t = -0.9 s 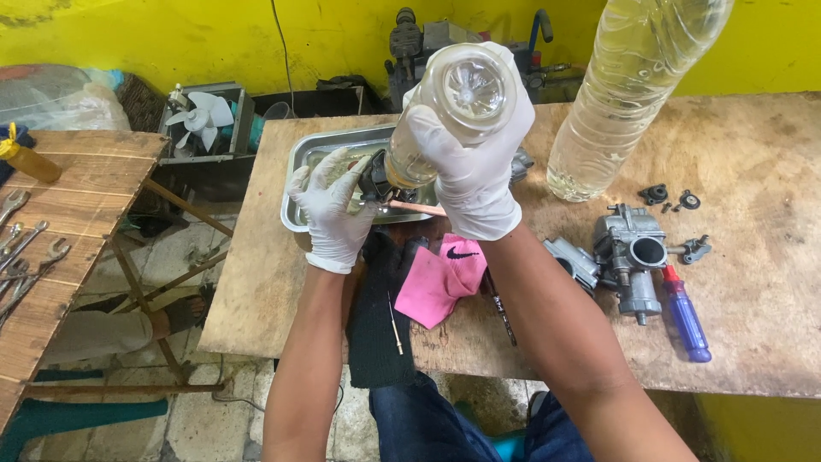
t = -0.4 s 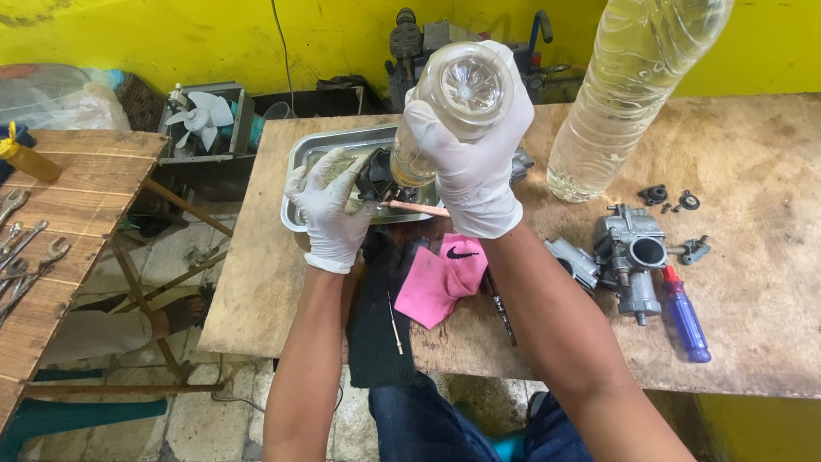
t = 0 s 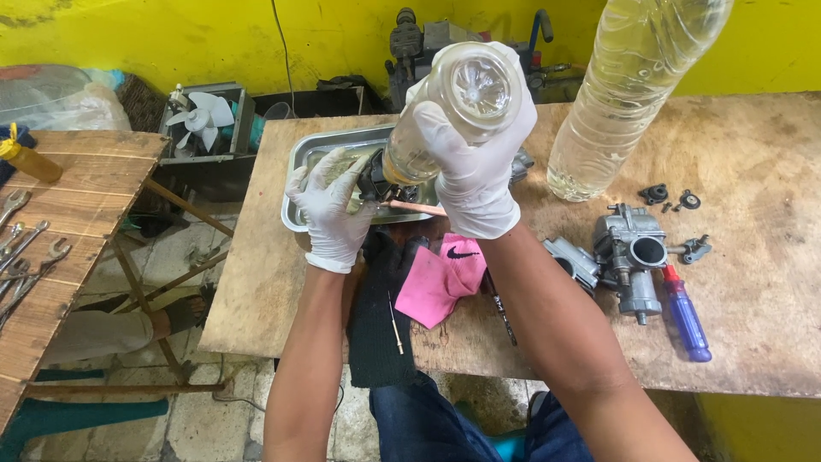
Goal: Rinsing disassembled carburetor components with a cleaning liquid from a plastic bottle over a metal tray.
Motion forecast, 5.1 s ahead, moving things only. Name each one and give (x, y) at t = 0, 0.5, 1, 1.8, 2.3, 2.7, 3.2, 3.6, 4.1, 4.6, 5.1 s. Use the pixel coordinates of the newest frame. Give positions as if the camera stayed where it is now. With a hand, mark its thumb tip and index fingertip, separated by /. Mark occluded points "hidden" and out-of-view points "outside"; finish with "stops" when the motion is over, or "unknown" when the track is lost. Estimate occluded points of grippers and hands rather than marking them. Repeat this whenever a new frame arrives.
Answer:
small clear plastic bottle with yellow cap: (448, 114) (458, 110) (473, 98) (405, 209) (553, 177) (572, 175) (583, 161) (594, 165) (575, 180) (539, 177) (553, 183)
dark metal carburetor float bowl: (376, 176) (374, 177) (340, 157) (316, 157) (314, 158) (320, 164) (318, 172) (312, 174) stops
left hand: (380, 188)/(365, 156) (383, 189)/(364, 157) (352, 170)/(338, 155) (331, 160)/(320, 154) (330, 161)/(315, 153) (340, 161)/(324, 158) (342, 179)/(317, 184) (335, 182)/(307, 184) stops
right hand: (424, 105)/(454, 70) (451, 92)/(487, 50) (465, 68)/(509, 34) (357, 237)/(343, 194) (472, 221)/(472, 235) (501, 213)/(502, 219) (513, 211)/(516, 215) (522, 213)/(528, 214) (531, 207)/(546, 203) (514, 189)/(518, 192) (524, 198)/(520, 195)

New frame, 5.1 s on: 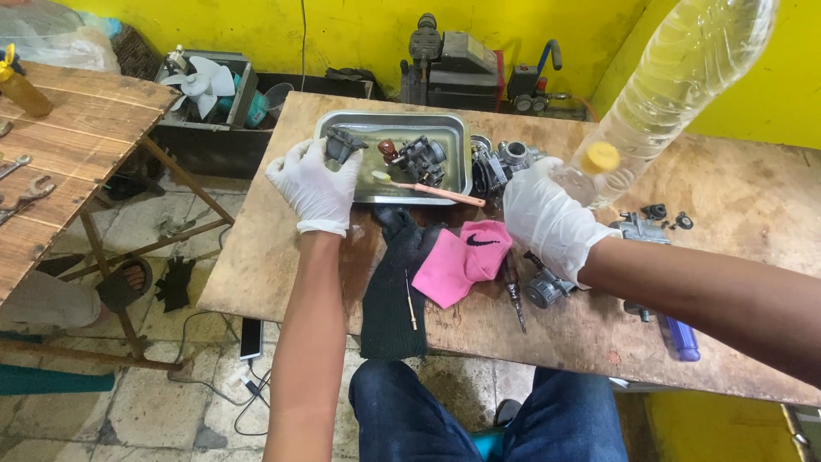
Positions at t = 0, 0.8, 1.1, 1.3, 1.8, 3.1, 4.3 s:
small clear plastic bottle with yellow cap: (580, 184) (439, 143) (302, 67) (310, 66) (315, 80) (334, 71) (380, 70)
left hand: (359, 155)/(333, 149) (368, 149)/(341, 146) (365, 163)/(352, 165) (357, 166)/(348, 170) (345, 171)/(340, 150) (354, 157)/(346, 165) (370, 153)/(354, 162)
right hand: (550, 194)/(547, 191) (442, 164)/(415, 103) (299, 110)/(304, 17) (296, 109)/(310, 21) (301, 124)/(317, 36) (318, 106)/(347, 28) (351, 114)/(393, 30)

